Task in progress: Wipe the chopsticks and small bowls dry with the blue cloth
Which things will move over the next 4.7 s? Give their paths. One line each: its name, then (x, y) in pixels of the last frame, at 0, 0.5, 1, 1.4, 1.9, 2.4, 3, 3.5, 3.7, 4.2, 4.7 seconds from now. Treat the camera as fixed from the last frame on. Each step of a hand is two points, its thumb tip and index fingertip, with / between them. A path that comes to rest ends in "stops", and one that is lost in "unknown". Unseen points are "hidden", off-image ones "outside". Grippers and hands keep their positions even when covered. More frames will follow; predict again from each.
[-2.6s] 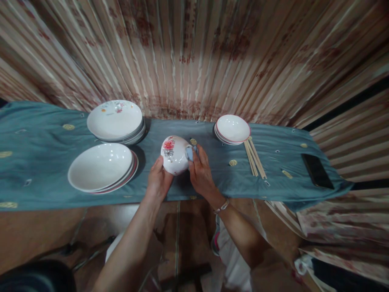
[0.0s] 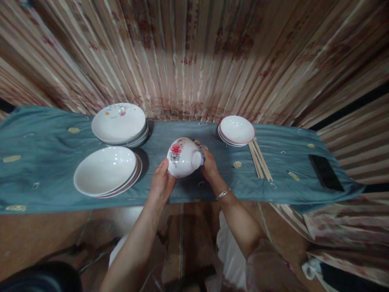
white bowl with red flower pattern: (184, 157) (180, 159) (181, 160) (178, 158) (178, 157) (181, 156) (189, 154) (194, 154) (194, 154) (189, 163) (192, 161)
blue cloth: (202, 157) (200, 159) (201, 159) (191, 170) (184, 164) (180, 165) (177, 163) (173, 158) (178, 155) (189, 149) (206, 154)
left hand: (170, 156)/(173, 155) (164, 160)/(167, 152) (162, 159)/(165, 153) (161, 157)/(164, 151) (162, 157)/(167, 149) (166, 156)/(172, 149) (168, 156)/(176, 157) (172, 155)/(182, 154) (176, 156)/(182, 159) (182, 160)/(185, 161) (182, 160)/(183, 161)
right hand: (202, 146)/(195, 144) (202, 148)/(195, 146) (201, 154)/(197, 149) (183, 175)/(194, 156) (173, 186)/(182, 162) (169, 189)/(173, 164) (174, 178)/(166, 165) (173, 166)/(167, 156) (179, 162)/(172, 153) (193, 151)/(184, 144) (205, 143)/(197, 142)

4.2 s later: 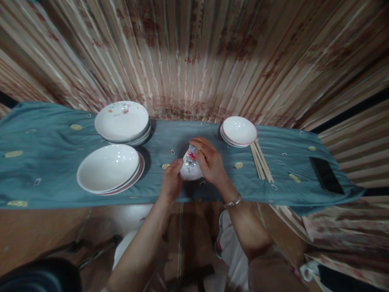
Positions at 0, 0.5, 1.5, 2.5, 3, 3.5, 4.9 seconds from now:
white bowl with red flower pattern: (192, 162) (195, 161) (187, 160) (178, 156) (181, 154) (190, 153) (194, 158)
blue cloth: (193, 148) (208, 154) (206, 159) (189, 164) (181, 163) (184, 159) (201, 148)
left hand: (185, 159)/(188, 160) (185, 159)/(186, 160) (170, 156)/(176, 150) (162, 153)/(168, 146) (168, 151)/(175, 149) (180, 154)/(181, 155) (191, 159)/(191, 161)
right hand: (196, 150)/(188, 144) (208, 143)/(199, 142) (209, 150)/(200, 149) (179, 179)/(191, 158) (176, 181)/(176, 161) (181, 173)/(180, 156) (202, 155)/(197, 142)

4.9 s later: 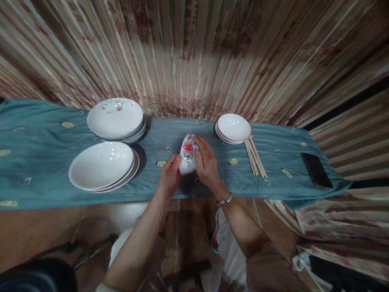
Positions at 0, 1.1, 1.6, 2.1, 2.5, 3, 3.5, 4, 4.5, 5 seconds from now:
white bowl with red flower pattern: (188, 154) (189, 154) (181, 153) (177, 153) (181, 152) (187, 146) (193, 147) (206, 141) (228, 127) (238, 124)
blue cloth: (195, 145) (203, 155) (197, 159) (189, 167) (194, 164) (207, 153) (210, 160) (223, 157) (240, 149) (246, 145)
left hand: (185, 155)/(185, 158) (180, 152)/(181, 156) (169, 148)/(173, 147) (162, 150)/(168, 142) (170, 149)/(176, 147) (184, 155)/(184, 151) (172, 152)/(170, 150) (191, 156)/(185, 147) (211, 137)/(208, 129) (219, 127)/(221, 122)
right hand: (196, 151)/(191, 139) (205, 143)/(199, 149) (202, 148)/(193, 152) (178, 174)/(193, 152) (190, 171)/(196, 150) (202, 155)/(203, 151) (205, 154)/(208, 163) (218, 150)/(224, 162) (238, 139)/(236, 148) (245, 137)/(243, 140)

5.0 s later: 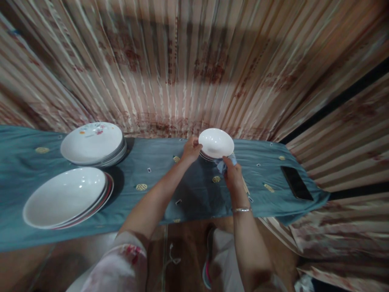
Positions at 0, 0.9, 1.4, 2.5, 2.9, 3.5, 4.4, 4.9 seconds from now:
blue cloth: (225, 164) (216, 164) (201, 169) (116, 186) (114, 187) (116, 189) (187, 180) (178, 181)
white small bowl: (65, 197) (65, 197) (65, 197) (65, 197) (69, 199) (52, 197) (164, 185) (164, 184)
left hand: (200, 147)/(202, 142) (199, 147)/(204, 143) (191, 157)/(191, 150) (34, 205)/outside unknown
right hand: (223, 156)/(222, 158) (214, 158)/(215, 164) (198, 163)/(201, 170) (105, 187)/(107, 188) (100, 188)/(102, 185) (98, 189)/(106, 183) (184, 175)/(185, 176) (177, 180)/(177, 172)

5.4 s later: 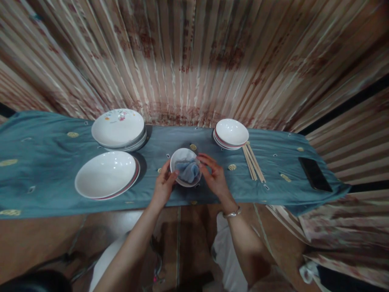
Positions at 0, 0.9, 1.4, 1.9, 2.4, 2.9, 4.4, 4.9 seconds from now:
blue cloth: (188, 170) (182, 171) (172, 168) (174, 155) (188, 152) (191, 158) (173, 167) (175, 178)
right hand: (200, 165)/(194, 159) (187, 181)/(180, 181) (175, 175)/(165, 168) (176, 165)/(171, 152) (189, 158)/(188, 149) (194, 165)/(192, 163) (178, 169)/(170, 157) (180, 177)/(165, 177)

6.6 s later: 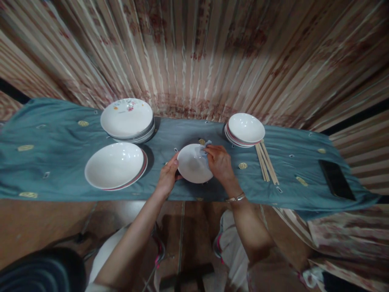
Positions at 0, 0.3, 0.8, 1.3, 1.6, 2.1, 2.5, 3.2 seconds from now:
blue cloth: (204, 151) (196, 151) (183, 165) (186, 167) (198, 156) (202, 162) (194, 171) (193, 162)
right hand: (209, 154)/(200, 151) (200, 153)/(190, 148) (187, 164)/(175, 162) (189, 167)/(180, 168) (192, 164)/(185, 162) (202, 166)/(198, 169) (197, 170)/(192, 175) (192, 170)/(184, 163)

